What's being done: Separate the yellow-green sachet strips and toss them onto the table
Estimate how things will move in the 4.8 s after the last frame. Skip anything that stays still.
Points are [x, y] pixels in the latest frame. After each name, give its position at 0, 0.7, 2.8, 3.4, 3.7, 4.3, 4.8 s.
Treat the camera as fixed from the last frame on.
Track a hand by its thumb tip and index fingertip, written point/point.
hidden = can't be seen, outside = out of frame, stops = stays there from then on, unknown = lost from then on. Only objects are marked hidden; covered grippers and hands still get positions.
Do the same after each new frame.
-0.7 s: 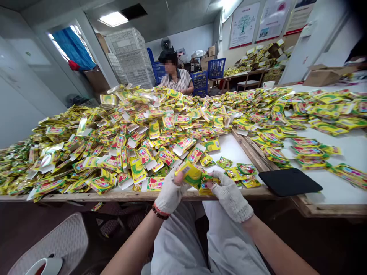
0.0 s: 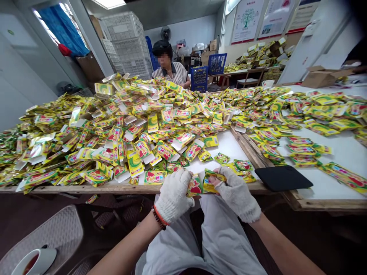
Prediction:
yellow printed carton: [193, 186] [200, 185] hidden hidden hidden hidden hidden
bunch of yellow-green sachets: [235, 168] [235, 168] [231, 167] [231, 162] [220, 169] [208, 176] [213, 172]
left hand: [191, 195]/[190, 176] [194, 192]/[199, 174] [226, 164]/[219, 166] [223, 157]/[220, 156] [216, 160]/[212, 161] [209, 171]/[205, 169] [166, 167]/[163, 166]

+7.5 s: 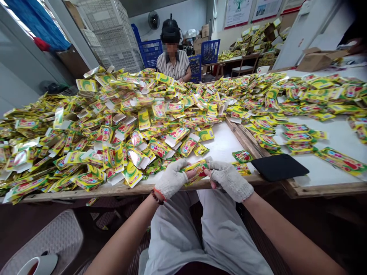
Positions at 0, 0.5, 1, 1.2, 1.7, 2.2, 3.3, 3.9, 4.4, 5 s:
yellow printed carton: [196, 170] [298, 88] hidden hidden hidden hidden hidden hidden hidden hidden
bunch of yellow-green sachets: hidden [234, 168] [229, 166] [227, 161] [205, 155] [210, 156] [208, 161] [206, 163] hidden hidden
yellow printed carton: [161, 149] [161, 149] [161, 149] [161, 149] [161, 149] [155, 148] [195, 170] [198, 170] [197, 168] [203, 151]
left hand: [199, 172]/[193, 167] [202, 150]/[198, 148] [224, 167]/[221, 162] [204, 158]/[206, 156] [206, 162]/[203, 158] [156, 147]/[161, 143] [192, 177]/[191, 164] [191, 178]/[196, 161] [192, 175]/[195, 159] [197, 147]/[195, 148]
right hand: [204, 170]/[206, 176] [263, 129]/[258, 126] [237, 164]/[233, 162] [228, 161]/[222, 157] [208, 159]/[205, 147] [209, 154]/[209, 150] [208, 159]/[207, 154] [209, 163]/[205, 160] [205, 170]/[196, 167] [212, 149]/[219, 153]

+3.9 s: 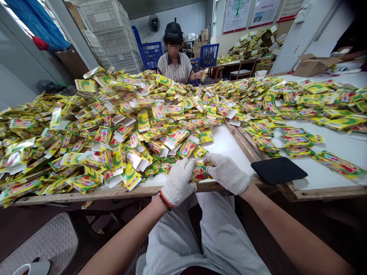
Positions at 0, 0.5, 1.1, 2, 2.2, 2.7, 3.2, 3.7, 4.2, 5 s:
yellow printed carton: [197, 173] [197, 170] [202, 153] hidden hidden hidden hidden hidden hidden hidden
bunch of yellow-green sachets: hidden hidden hidden [204, 161] [209, 157] [199, 159] [216, 154] [215, 164] [207, 164] hidden
yellow printed carton: [188, 147] [188, 147] [188, 147] [188, 147] [188, 147] [188, 147] [187, 147] [198, 167] [199, 167] [225, 124]
left hand: [191, 181]/[196, 164] [192, 177]/[195, 161] [197, 150]/[195, 151] [201, 161]/[197, 164] [191, 157]/[186, 159] [199, 160]/[192, 159] [192, 157]/[189, 142] [198, 174]/[198, 161] [199, 173]/[199, 159] [175, 161]/[178, 158]
right hand: [209, 165]/[205, 162] [206, 173]/[196, 169] [212, 151]/[219, 156] [205, 161]/[207, 156] [211, 155]/[213, 153] [202, 161]/[208, 159] [213, 152]/[214, 151] [210, 161]/[209, 160] [212, 163]/[210, 166] [232, 138]/[231, 140]

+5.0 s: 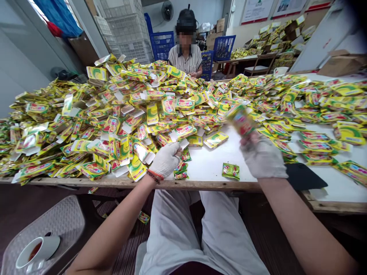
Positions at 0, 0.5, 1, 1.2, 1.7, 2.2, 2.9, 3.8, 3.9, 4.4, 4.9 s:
bunch of yellow-green sachets: [182, 164] [175, 163] [195, 157] [188, 162] [196, 164] [194, 164] [198, 163] [207, 163] [206, 163] [203, 166] hidden
yellow printed carton: hidden hidden [163, 142] [163, 142] [163, 142] [163, 142] [155, 147] [194, 166] [193, 166] [195, 169] [198, 167]
left hand: [182, 156]/[185, 154] [165, 151]/[168, 150] [172, 157]/[173, 155] [179, 156]/[178, 154] [190, 161]/[186, 157] [193, 162]/[188, 162] [151, 150]/[157, 149] [187, 172]/[193, 155] [187, 172]/[193, 154] [188, 172]/[194, 156] [199, 172]/[197, 156]
right hand: [247, 137]/[245, 140] [177, 165]/[179, 163] [196, 161]/[197, 161] [194, 161]/[193, 165] [200, 158]/[202, 165] [197, 161]/[199, 159] [199, 161]/[197, 155] [204, 160]/[205, 161] [205, 161]/[208, 165] [206, 165]/[208, 169] [200, 167]/[200, 172]

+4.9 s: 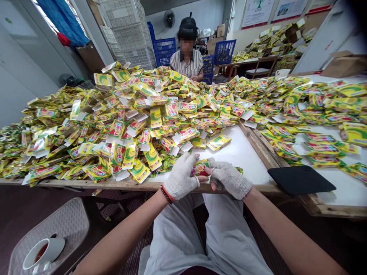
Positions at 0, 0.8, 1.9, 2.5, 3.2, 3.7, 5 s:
bunch of yellow-green sachets: hidden hidden [194, 167] [201, 163] [212, 156] [210, 169] [206, 166]
yellow printed carton: hidden hidden [182, 148] [182, 148] [186, 155] [190, 168] [197, 167]
left hand: [202, 174]/[200, 158] [159, 146]/[157, 145] [190, 163]/[189, 162] [195, 160]/[195, 164] [184, 165]/[188, 149] [191, 177]/[188, 167] [195, 175]/[196, 160]
right hand: [203, 169]/[203, 175] [203, 152]/[202, 152] [198, 170]/[198, 166] [199, 164]/[200, 161] [212, 155]/[211, 150] [209, 167]/[207, 166] [209, 164]/[207, 161]

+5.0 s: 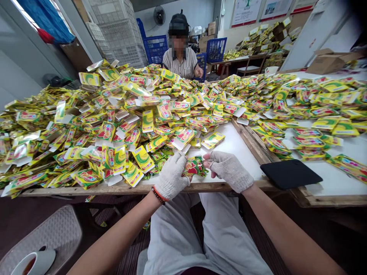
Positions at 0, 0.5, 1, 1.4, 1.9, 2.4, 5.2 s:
yellow printed carton: [191, 167] [194, 169] [291, 81] hidden hidden hidden hidden
bunch of yellow-green sachets: hidden hidden [169, 166] [198, 173] [204, 163] [205, 152] hidden
left hand: [190, 175]/[190, 160] [193, 171]/[190, 167] [164, 158]/[163, 159] [185, 167]/[183, 166] [205, 167]/[199, 176] [205, 154]/[205, 154] [197, 175]/[201, 160]
right hand: [204, 163]/[201, 161] [200, 170]/[205, 177] [243, 134]/[238, 133] [200, 172]/[204, 173] [205, 159]/[207, 160] [208, 146]/[208, 150] unknown

